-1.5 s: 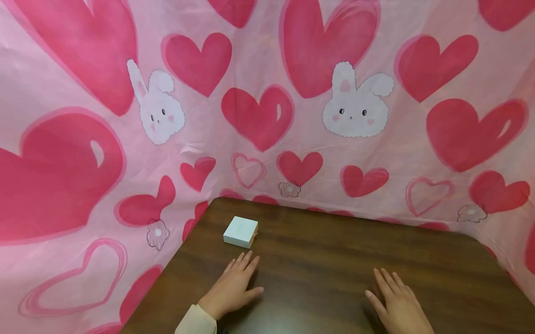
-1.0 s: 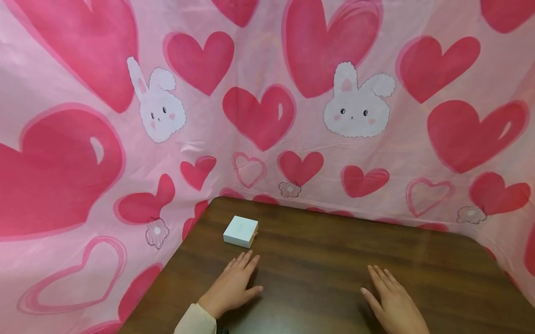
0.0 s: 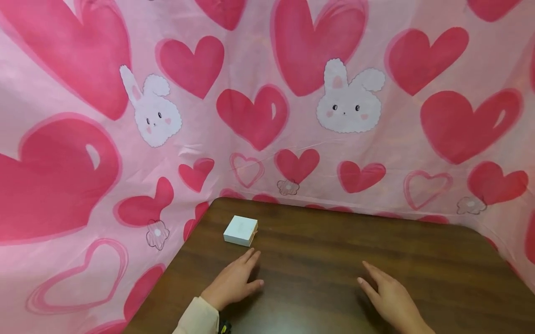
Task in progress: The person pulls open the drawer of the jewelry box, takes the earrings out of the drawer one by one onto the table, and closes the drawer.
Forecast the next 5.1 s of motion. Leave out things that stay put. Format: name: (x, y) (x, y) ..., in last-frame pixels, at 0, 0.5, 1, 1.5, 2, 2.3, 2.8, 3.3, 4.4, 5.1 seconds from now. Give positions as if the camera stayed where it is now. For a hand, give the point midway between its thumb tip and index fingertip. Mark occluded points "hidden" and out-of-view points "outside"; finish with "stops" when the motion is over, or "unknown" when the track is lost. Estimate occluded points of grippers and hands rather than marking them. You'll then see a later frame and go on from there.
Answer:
left hand: (261, 269) (260, 261) (251, 246) (241, 235) (240, 228) (241, 227) (242, 231) (243, 233) (245, 235) (246, 237)
right hand: (362, 272) (360, 271) (359, 271) (351, 269) stops

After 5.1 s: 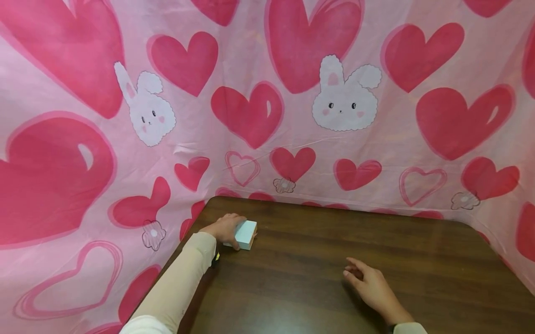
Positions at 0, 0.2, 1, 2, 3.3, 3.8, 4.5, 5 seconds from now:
small white jewelry box: (242, 233) (242, 234) (247, 239) (254, 246) (267, 255) (274, 258) (283, 263) (289, 266)
left hand: (243, 236) (243, 237) (248, 242) (257, 249) (271, 258) (277, 261) (286, 265) (293, 270)
right hand: (346, 267) (346, 268) (347, 269) (341, 270) (337, 271) (335, 271) (331, 272) (328, 272)

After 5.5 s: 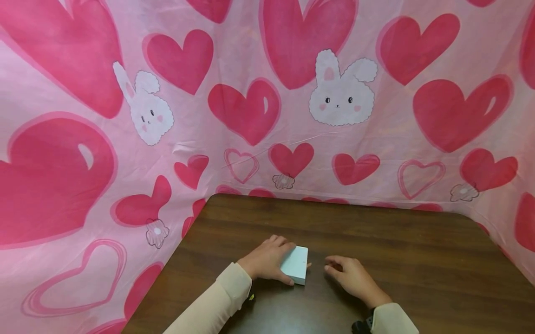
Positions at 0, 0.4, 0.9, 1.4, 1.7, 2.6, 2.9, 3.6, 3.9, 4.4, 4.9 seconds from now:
small white jewelry box: (293, 263) (296, 266) (299, 266) stops
left hand: (296, 267) (299, 269) (303, 270) (305, 271) (307, 272) (306, 272) (299, 268) (291, 267) stops

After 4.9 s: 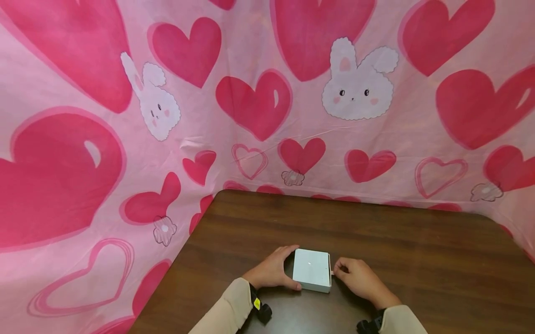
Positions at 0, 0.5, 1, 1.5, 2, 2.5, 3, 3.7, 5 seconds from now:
right hand: (336, 276) (336, 277) (337, 279) (338, 277) (339, 277) (341, 278) (342, 278) (344, 278) (348, 278)

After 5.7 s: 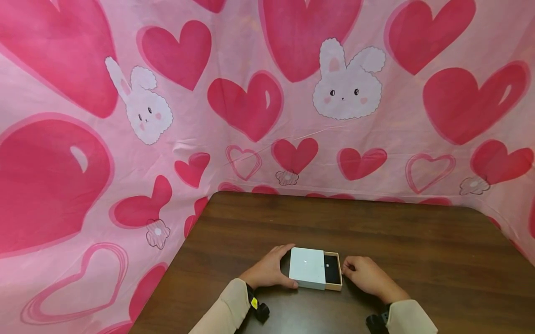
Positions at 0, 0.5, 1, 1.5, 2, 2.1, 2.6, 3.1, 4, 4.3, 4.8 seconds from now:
right hand: (345, 275) (347, 275) (348, 277) (351, 277) (353, 277) (354, 278) (356, 278) (357, 278) (358, 277) (358, 276) (357, 272)

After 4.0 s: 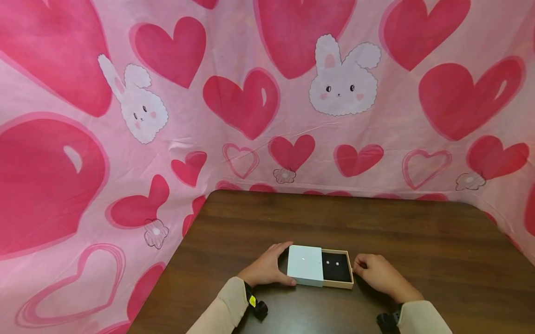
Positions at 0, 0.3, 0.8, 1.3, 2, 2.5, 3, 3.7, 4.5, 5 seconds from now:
right hand: (357, 273) (356, 271) (355, 268) (349, 264) (342, 263) (339, 265) (336, 266) stops

